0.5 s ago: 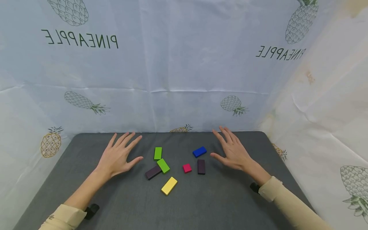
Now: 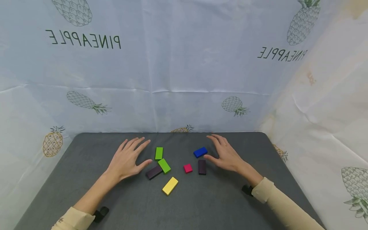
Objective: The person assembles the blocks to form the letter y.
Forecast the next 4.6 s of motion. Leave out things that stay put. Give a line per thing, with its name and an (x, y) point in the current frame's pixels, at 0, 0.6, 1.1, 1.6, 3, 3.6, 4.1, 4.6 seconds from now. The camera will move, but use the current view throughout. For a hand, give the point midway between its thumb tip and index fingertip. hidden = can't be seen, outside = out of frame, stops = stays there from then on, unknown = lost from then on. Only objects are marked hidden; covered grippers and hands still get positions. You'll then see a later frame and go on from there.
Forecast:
left hand: (149, 152) (169, 162) (179, 169) (185, 171) stops
right hand: (206, 147) (200, 149) (201, 151) stops

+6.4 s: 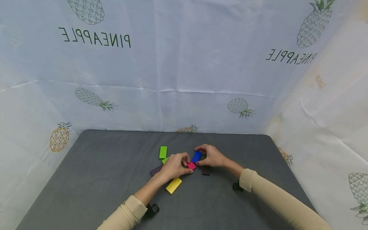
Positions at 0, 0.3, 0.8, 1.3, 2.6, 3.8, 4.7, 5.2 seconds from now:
dark purple rectangular block: (206, 170) (206, 170) (206, 170) (206, 170) (206, 163) (203, 146) stops
right hand: (195, 158) (196, 157) (201, 158) (204, 163) (206, 164) (203, 147) stops

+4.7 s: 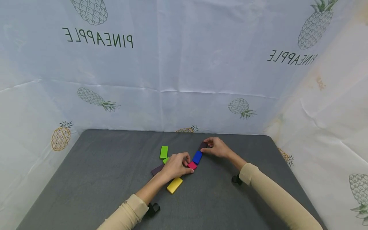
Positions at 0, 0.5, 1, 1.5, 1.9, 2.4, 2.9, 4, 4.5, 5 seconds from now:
left hand: (191, 170) (191, 169) (191, 170) (191, 170) (192, 169) (192, 169) (192, 169) (170, 166) stops
right hand: (203, 147) (203, 146) (203, 146) (203, 146) (203, 144) (197, 149) (193, 159) (191, 165) stops

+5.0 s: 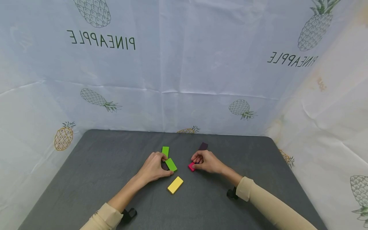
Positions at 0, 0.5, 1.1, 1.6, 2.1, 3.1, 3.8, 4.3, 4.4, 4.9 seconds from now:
green rectangular block: (171, 165) (179, 162) (186, 157) stops
left hand: (169, 168) (177, 165) (184, 160) (185, 159) (185, 159) (186, 159) (169, 153) (163, 154) stops

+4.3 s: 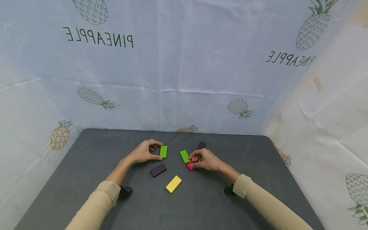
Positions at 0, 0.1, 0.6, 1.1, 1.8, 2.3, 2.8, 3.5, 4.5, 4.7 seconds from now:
green rectangular block: (163, 151) (163, 151) (164, 152) (173, 147) (179, 145) stops
left hand: (161, 153) (161, 153) (161, 153) (170, 148) (176, 146) (176, 146) (178, 148) stops

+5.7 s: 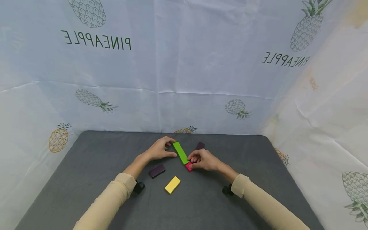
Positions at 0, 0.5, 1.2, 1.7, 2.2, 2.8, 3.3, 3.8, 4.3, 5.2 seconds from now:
yellow rectangular block: (173, 185) (173, 185) (173, 185) (174, 185) (179, 176) (181, 174) stops
left hand: (175, 149) (171, 162) (172, 188) (175, 189) (181, 180) (181, 177) (181, 176) (181, 176) (181, 177) (170, 170)

